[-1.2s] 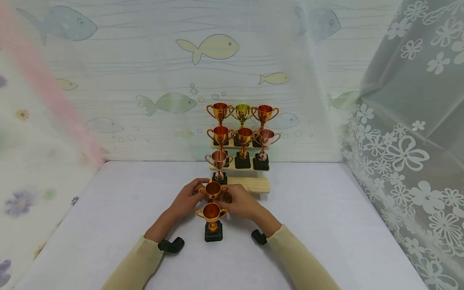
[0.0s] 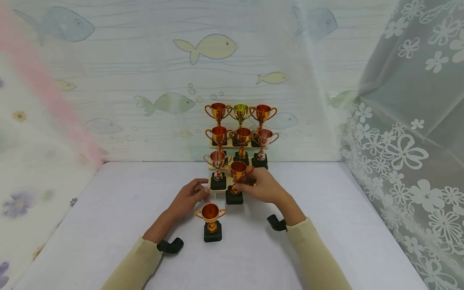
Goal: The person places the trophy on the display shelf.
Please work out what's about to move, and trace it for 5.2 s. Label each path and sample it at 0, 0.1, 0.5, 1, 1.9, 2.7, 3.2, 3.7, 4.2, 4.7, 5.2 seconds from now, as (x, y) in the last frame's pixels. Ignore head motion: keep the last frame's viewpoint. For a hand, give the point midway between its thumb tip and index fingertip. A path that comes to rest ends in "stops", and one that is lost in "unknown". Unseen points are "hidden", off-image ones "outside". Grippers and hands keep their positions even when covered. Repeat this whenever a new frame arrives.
small orange-gold trophy with black base: (236, 182) (239, 181) (243, 173) stops
right hand: (233, 187) (236, 184) (240, 178) (240, 175) (239, 175) (240, 201) (219, 215) (210, 221) (206, 223) (207, 223) (212, 219)

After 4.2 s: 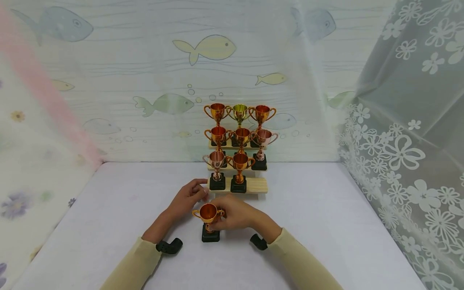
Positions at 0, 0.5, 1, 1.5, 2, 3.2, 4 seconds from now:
small orange-gold trophy with black base: (210, 222) (211, 222) (217, 219) (225, 217) (238, 206) (262, 180) (261, 175)
right hand: (205, 224) (206, 224) (211, 220) (219, 219) (234, 207) (258, 181) (259, 177)

